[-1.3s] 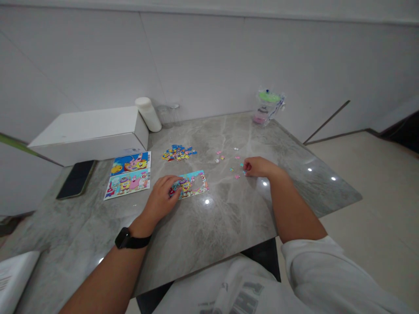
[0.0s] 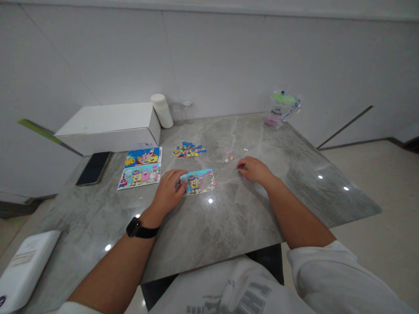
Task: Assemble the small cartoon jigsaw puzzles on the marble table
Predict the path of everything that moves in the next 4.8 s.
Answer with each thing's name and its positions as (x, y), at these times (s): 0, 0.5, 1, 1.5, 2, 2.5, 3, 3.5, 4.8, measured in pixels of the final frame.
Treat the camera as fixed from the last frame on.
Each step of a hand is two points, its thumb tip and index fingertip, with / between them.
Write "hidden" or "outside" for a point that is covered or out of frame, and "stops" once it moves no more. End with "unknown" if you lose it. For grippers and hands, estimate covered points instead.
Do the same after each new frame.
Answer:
light blue puzzle piece: (238, 171) (237, 173) (235, 173) (219, 170) (192, 170) (190, 178) (189, 179) (187, 180) hidden
left hand: (186, 181)/(189, 174) (182, 179)/(185, 171) (176, 177)/(180, 172) (181, 180)/(183, 176) (189, 192)/(184, 176) (190, 195)/(184, 178) (191, 194)/(185, 179) (192, 194)/(185, 178) (187, 188)/(189, 182)
right hand: (240, 170)/(238, 168) (240, 173)/(236, 172) (238, 173)/(235, 173) (219, 171)/(219, 170) (194, 170)/(189, 172) (194, 179)/(190, 179) (192, 181)/(189, 181) (192, 181)/(190, 181) (222, 167)/(221, 168)

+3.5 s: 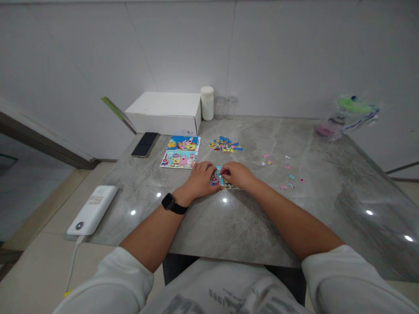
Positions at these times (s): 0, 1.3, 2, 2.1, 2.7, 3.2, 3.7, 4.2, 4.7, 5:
left hand: (222, 188)/(218, 172) (219, 181)/(221, 176) (219, 183)/(221, 176) (220, 184)/(222, 176) (220, 184)/(223, 174) (220, 184)/(224, 173) (221, 183)/(225, 173) (219, 174)/(222, 170) stops
right hand: (224, 176)/(221, 175) (259, 169)/(258, 170) (248, 184)/(245, 178) (248, 185)/(245, 178) (248, 184)/(245, 179) (247, 185)/(244, 180) (247, 184)/(243, 179) (250, 179)/(245, 175) (318, 157)/(316, 150) (317, 160)/(315, 156)

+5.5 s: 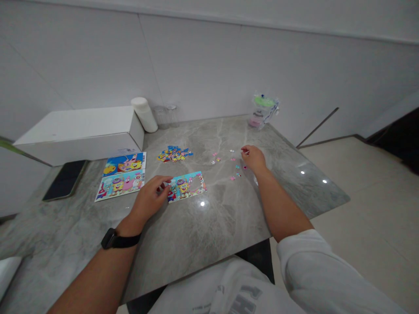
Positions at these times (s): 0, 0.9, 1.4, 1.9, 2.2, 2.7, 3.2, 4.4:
white puzzle piece: (232, 151) (236, 155) (237, 154) (206, 168) (202, 170) (205, 170) (206, 171) (200, 187)
left hand: (170, 186)/(173, 181) (171, 186)/(174, 181) (172, 186)/(176, 182) (181, 194)/(186, 189) (184, 197)/(188, 192) (185, 197)/(188, 193) (187, 199)/(191, 194) (196, 206)/(200, 196)
right hand: (243, 153)/(241, 150) (240, 156)/(239, 155) (238, 154)/(237, 154) (208, 167)/(208, 164) (205, 170)/(205, 167) (207, 173)/(203, 169) (209, 173)/(205, 170) (202, 184)/(200, 184)

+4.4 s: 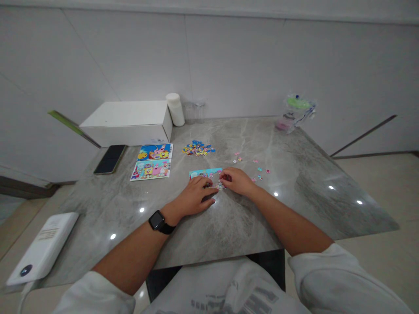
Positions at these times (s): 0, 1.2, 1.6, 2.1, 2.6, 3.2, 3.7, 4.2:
white and pink puzzle piece: (234, 161) (234, 161) (234, 161) (234, 161) (232, 165) (230, 169) (230, 169) (226, 171)
left hand: (215, 200)/(220, 192) (215, 201)/(220, 192) (213, 199)/(220, 192) (200, 181)/(204, 179) (202, 182)/(206, 180) (202, 183)/(207, 180) (203, 183)/(207, 181) (210, 191)/(215, 185)
right hand: (222, 181)/(220, 181) (222, 182)/(220, 183) (222, 179)/(220, 179) (243, 159)/(241, 159) (234, 166)/(232, 164) (230, 170)/(232, 169) (232, 171)/(230, 170) (228, 172)/(225, 171)

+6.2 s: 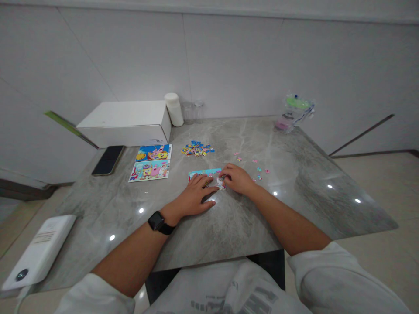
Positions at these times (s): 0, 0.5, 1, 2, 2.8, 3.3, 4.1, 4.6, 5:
pink puzzle piece: (254, 180) (254, 180) (254, 180) (254, 180) (252, 181) (231, 173) (235, 177) (241, 172) (244, 170)
left hand: (215, 203)/(220, 190) (214, 203)/(220, 190) (206, 190)/(211, 180) (201, 183)/(205, 178) (201, 184)/(206, 178) (202, 183)/(206, 178) (201, 184)/(206, 178) (200, 183)/(205, 177) (196, 179)/(200, 174)
right hand: (226, 178)/(219, 178) (226, 178)/(219, 180) (236, 168)/(229, 166) (264, 172)/(261, 172) (254, 182)/(249, 182) (230, 173)/(232, 172) (237, 176)/(235, 178) (241, 173)/(239, 174) (245, 162)/(243, 160)

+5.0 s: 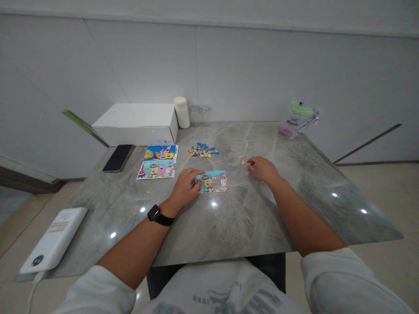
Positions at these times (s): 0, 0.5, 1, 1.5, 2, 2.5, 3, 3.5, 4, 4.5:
yellow and pink puzzle piece: (243, 162) (242, 162) (240, 167) (236, 168) (219, 177) (215, 178) (212, 182) (210, 183) (217, 185) (217, 185)
left hand: (201, 180)/(205, 175) (200, 179)/(204, 175) (201, 180)/(205, 177) (201, 181)/(206, 176) (206, 188)/(209, 186) (207, 192)/(211, 189) (208, 195)/(212, 193) stops
right hand: (248, 166)/(246, 163) (244, 167)/(243, 167) (243, 165)/(244, 168) (239, 170)/(239, 171) (221, 177)/(219, 178) (219, 179)/(215, 179) (215, 185)/(212, 184) (214, 184)/(212, 184) (224, 171)/(223, 172) (266, 156)/(265, 153)

